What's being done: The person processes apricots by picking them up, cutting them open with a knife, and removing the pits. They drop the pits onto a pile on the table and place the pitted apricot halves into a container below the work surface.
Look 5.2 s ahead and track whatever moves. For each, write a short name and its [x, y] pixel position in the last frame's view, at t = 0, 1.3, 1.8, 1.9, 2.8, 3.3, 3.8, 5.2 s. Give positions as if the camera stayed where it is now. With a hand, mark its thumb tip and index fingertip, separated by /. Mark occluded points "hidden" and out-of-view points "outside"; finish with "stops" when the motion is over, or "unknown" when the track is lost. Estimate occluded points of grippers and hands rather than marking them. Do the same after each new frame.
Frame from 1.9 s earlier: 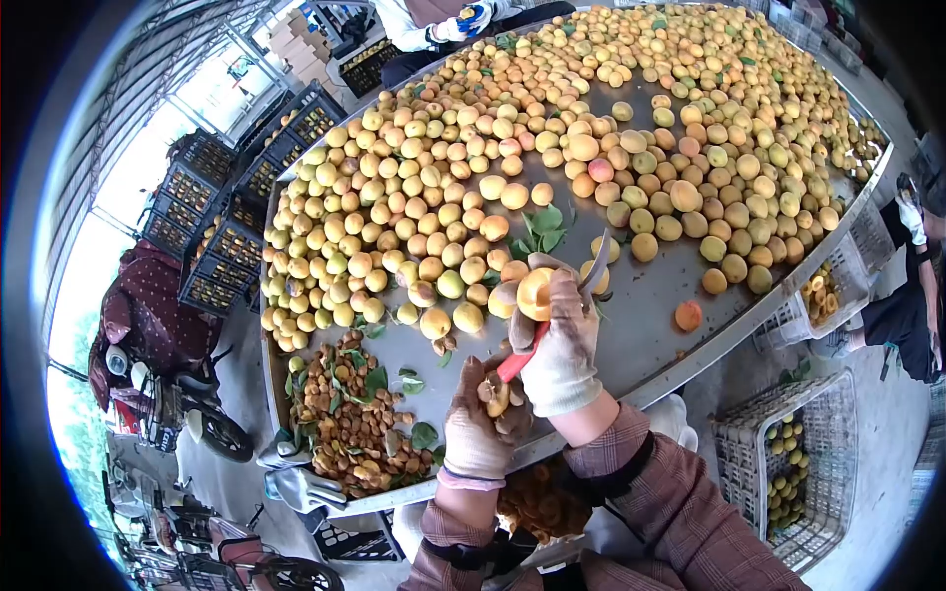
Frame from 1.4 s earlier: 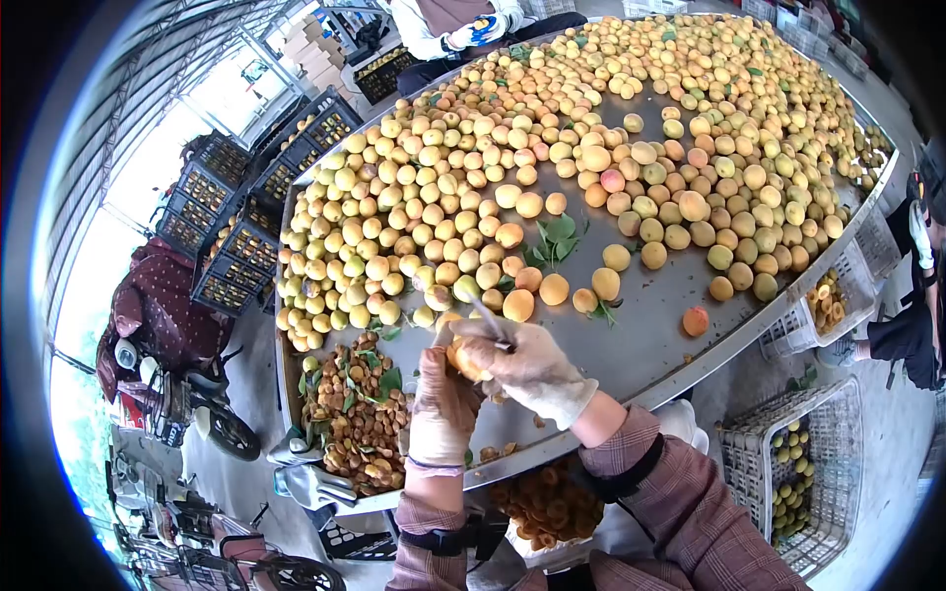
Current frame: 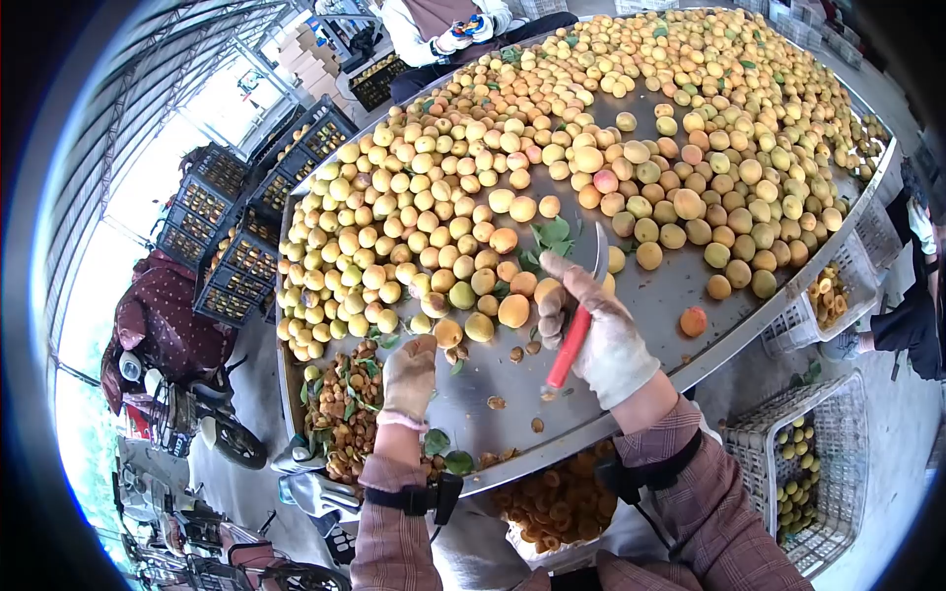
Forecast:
red-handled curved knife: [584, 310] [489, 391] [495, 361] [503, 358] [597, 315] [587, 300] [564, 311] [480, 389]
orange apricot: [448, 334] [455, 371] [457, 377] [480, 380] [529, 345] [468, 345] [484, 424] hidden
yellow apricot: [479, 327] [479, 327] [479, 327] [479, 327] [479, 327] [479, 327] [479, 327] [435, 359]
left hand: [439, 349]/[436, 343] [483, 381]/[450, 344] [474, 392]/[448, 350] [497, 404]/[474, 356] [478, 361]/[503, 358] [474, 346]/[461, 321] [485, 418]/[500, 396] [409, 368]/[440, 343]
right hand: [555, 285]/[531, 278] [473, 408]/[476, 405] [476, 377]/[481, 361] [474, 384]/[489, 370] [575, 288]/[561, 268] [575, 261]/[566, 253] [527, 298]/[512, 289] [468, 408]/[462, 401]

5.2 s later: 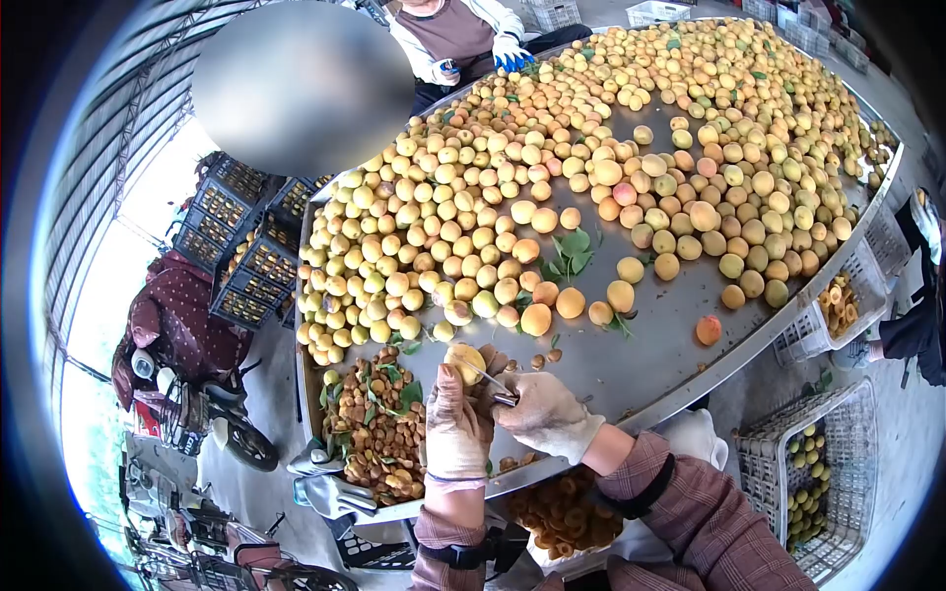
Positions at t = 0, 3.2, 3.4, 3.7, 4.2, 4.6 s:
red-handled curved knife: [506, 393] hidden [571, 339] [548, 349] [617, 326] [597, 365]
yellow apricot: [464, 363] hidden [518, 366] [506, 379] [508, 401] [533, 401]
left hand: [439, 372]/[468, 349] [533, 387]/[535, 343] [468, 356]/[474, 336] [466, 367]/[516, 366] [480, 388]/[515, 392] [528, 388]/[543, 391]
right hand: [493, 411]/[487, 405] [519, 362]/[520, 366] [534, 348]/[518, 340] [519, 366]/[504, 350] [593, 298]/[584, 272] [546, 349]/[534, 320]

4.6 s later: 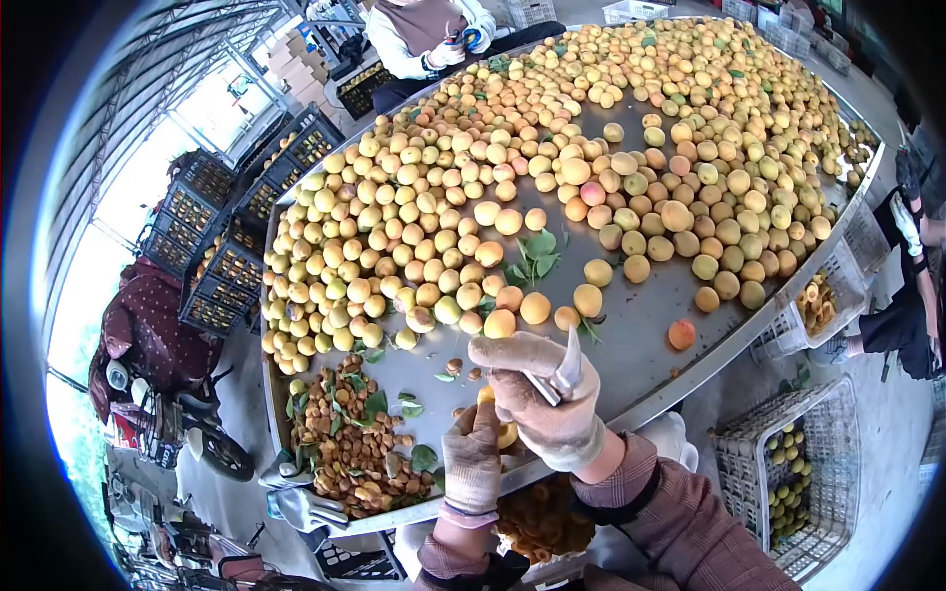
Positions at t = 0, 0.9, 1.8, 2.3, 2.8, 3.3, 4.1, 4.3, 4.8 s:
red-handled curved knife: [559, 384] [563, 330] [485, 375] [483, 371] [492, 379] [623, 314] [504, 371] [490, 395] [480, 409]
yellow apricot: [495, 417] [487, 400] [437, 376] [442, 381] [437, 395] hidden hidden hidden hidden
orange apricot: [500, 324] [500, 324] [500, 324] [500, 324] [500, 324] [500, 324] [446, 375] [434, 383] [430, 379]
left hand: [490, 402]/[507, 403] [462, 388]/[494, 387] [432, 379]/[439, 366] [449, 386]/[449, 367] [435, 403]/[435, 381] [491, 366]/[486, 348] [423, 372]/[440, 344] [389, 380]/[426, 346] [385, 388]/[417, 351]
right hand: [503, 367]/[489, 337] [544, 302]/[540, 276] [455, 386]/[472, 369] [468, 383]/[476, 364] [470, 385]/[472, 382] [619, 265]/[591, 263] [488, 385]/[473, 385] [476, 410]/[470, 405] [470, 426]/[469, 418]

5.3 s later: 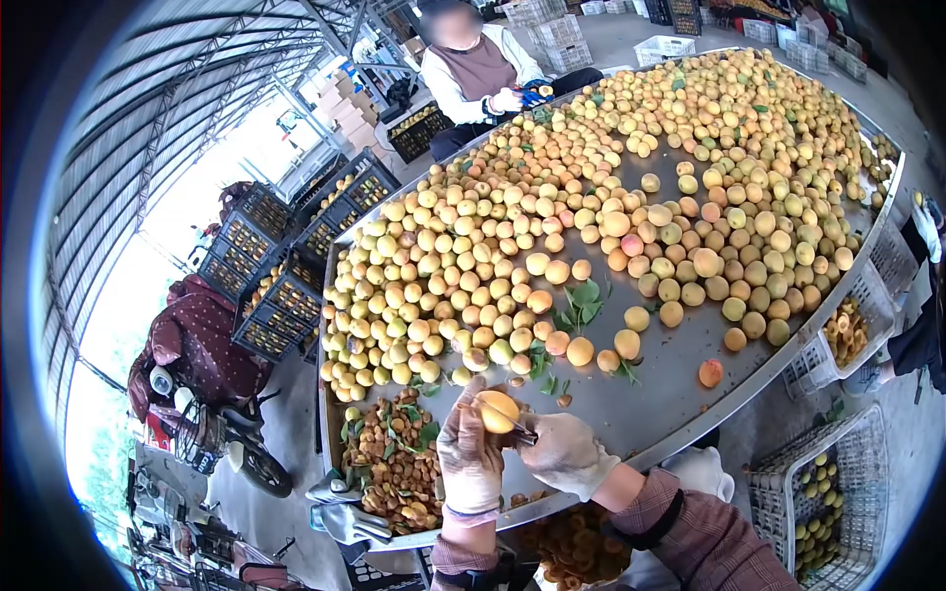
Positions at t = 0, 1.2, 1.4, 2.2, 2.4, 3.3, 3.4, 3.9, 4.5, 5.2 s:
red-handled curved knife: [525, 433] [554, 393] [593, 376] [604, 363] [597, 365] [572, 386] [579, 383] [618, 356] [642, 344] [564, 401]
orange apricot: [497, 411] [505, 425] [500, 429] [547, 419] [538, 411] [518, 414] [533, 422] [600, 525] hidden hidden
orange apricot: [579, 352] [579, 352] [579, 352] [579, 352] [579, 352] [579, 352] [579, 352] [579, 352] [564, 354] [496, 405]
green leafy sprig: [581, 303] [581, 303] [581, 303] [581, 303] [581, 303] [581, 303] [581, 303] [581, 303] [589, 307] [566, 373]
left hand: [463, 411]/[476, 381] [465, 425]/[485, 403] [471, 422]/[503, 407] [521, 399]/[546, 398] [522, 396]/[534, 383] [473, 413]/[490, 399] [500, 420]/[516, 410] [576, 505]/[583, 467] [570, 374]/[562, 336] [480, 412]/[484, 385]
right hand: [520, 440]/[516, 435] [527, 419]/[516, 405] [575, 359]/[559, 340] [598, 334]/[593, 317] [596, 330]/[587, 320] [537, 371]/[529, 376] [548, 368]/[543, 366] [597, 360]/[585, 340] [613, 348]/[606, 346] [539, 399]/[535, 399]

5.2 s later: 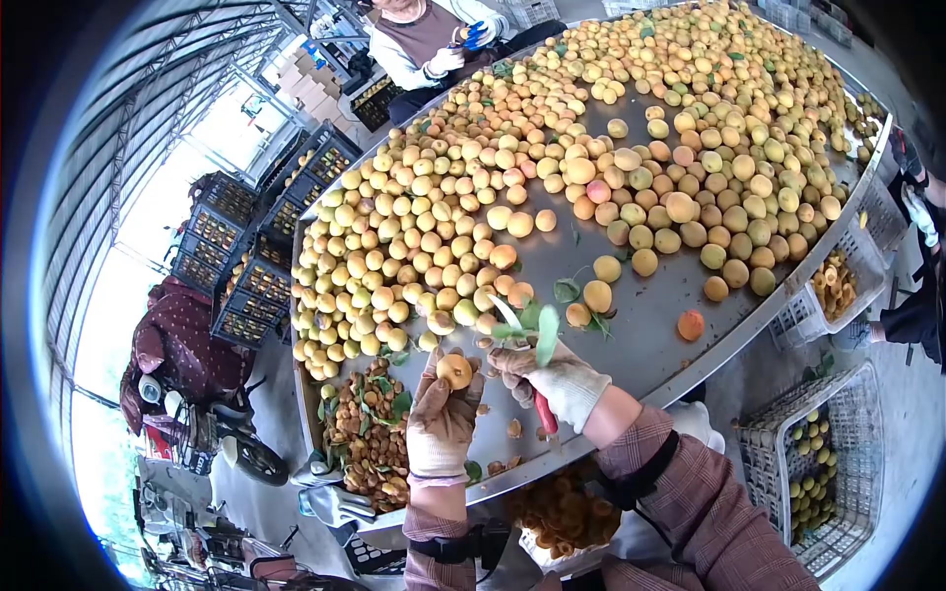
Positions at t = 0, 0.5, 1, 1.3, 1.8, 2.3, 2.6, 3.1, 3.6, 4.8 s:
red-handled curved knife: [526, 362] [475, 399] [491, 395] [501, 395] [502, 368] [541, 350] [513, 346] [510, 360] [548, 358] [542, 350]
orange apricot: [454, 371] [441, 379] [455, 377] [462, 377] [469, 384] [481, 374] [485, 400] [463, 393] [448, 397] [498, 406]
green leafy sprig: [535, 331] [522, 398] [523, 390] [528, 390] [557, 350] [579, 319] [550, 364] [556, 361] [594, 336] [605, 302]
left hand: [437, 380]/[441, 351] [432, 391]/[405, 349] [459, 391]/[420, 337] [483, 391]/[455, 350] [484, 396]/[457, 354] [432, 386]/[456, 364] [469, 395]/[502, 380] [467, 416]/[450, 357] [442, 408]/[439, 362] [471, 397]/[498, 382]
right hand: [498, 362]/[495, 362] [491, 391]/[475, 398] [484, 393]/[483, 405] [484, 421]/[492, 398] [473, 391]/[476, 363] [507, 339]/[484, 333] [487, 368]/[476, 353] [479, 383]/[484, 392] [513, 334]/[499, 342] [542, 293]/[532, 276]

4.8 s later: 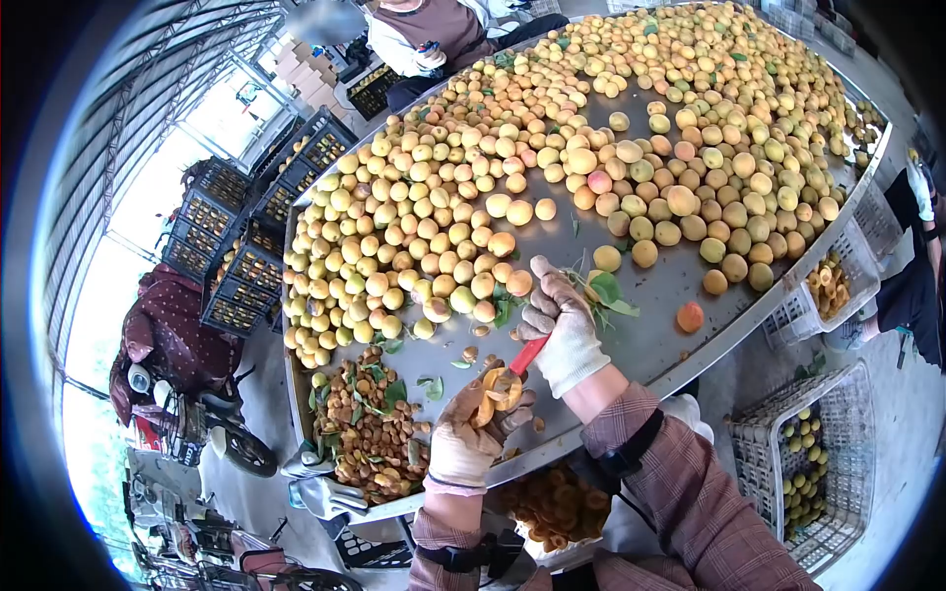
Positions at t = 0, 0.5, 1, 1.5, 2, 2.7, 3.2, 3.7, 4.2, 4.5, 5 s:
red-handled curved knife: [544, 337] [584, 308] [679, 286] [626, 275] [502, 371] [502, 387] [537, 333] [607, 304] [609, 302] [585, 305] [522, 327]
orange apricot: [498, 394] [466, 362] hidden hidden hidden hidden hidden hidden hidden hidden hidden
small orange apricot: [578, 302] [578, 302] [578, 302] [522, 294] [461, 341] [475, 355] [490, 357] [514, 374] [536, 367] [485, 351] [495, 358]
green leafy sprig: [603, 293] [635, 271] [727, 241] [659, 250] [526, 329] [539, 347] [580, 306] [655, 289] [678, 294] [637, 264] [513, 300]
left hand: [472, 385]/[498, 369] [479, 362]/[461, 335] [572, 393]/[566, 361] [511, 299]/[517, 274] [441, 349]/[456, 321] [490, 374]/[477, 328] [487, 371]/[471, 324] [489, 369]/[511, 351] [508, 360]/[528, 341] [494, 354]/[483, 326] [471, 357]/[496, 340]
right hand: [546, 279]/[535, 262] [564, 263]/[555, 256] [694, 223]/[675, 208] [588, 289]/[594, 297] [495, 395]/[490, 394] [495, 413]/[504, 422] [502, 356]/[503, 328] [605, 261]/[572, 252] [625, 256]/[589, 244] [601, 252]/[575, 248] [493, 342]/[485, 347]

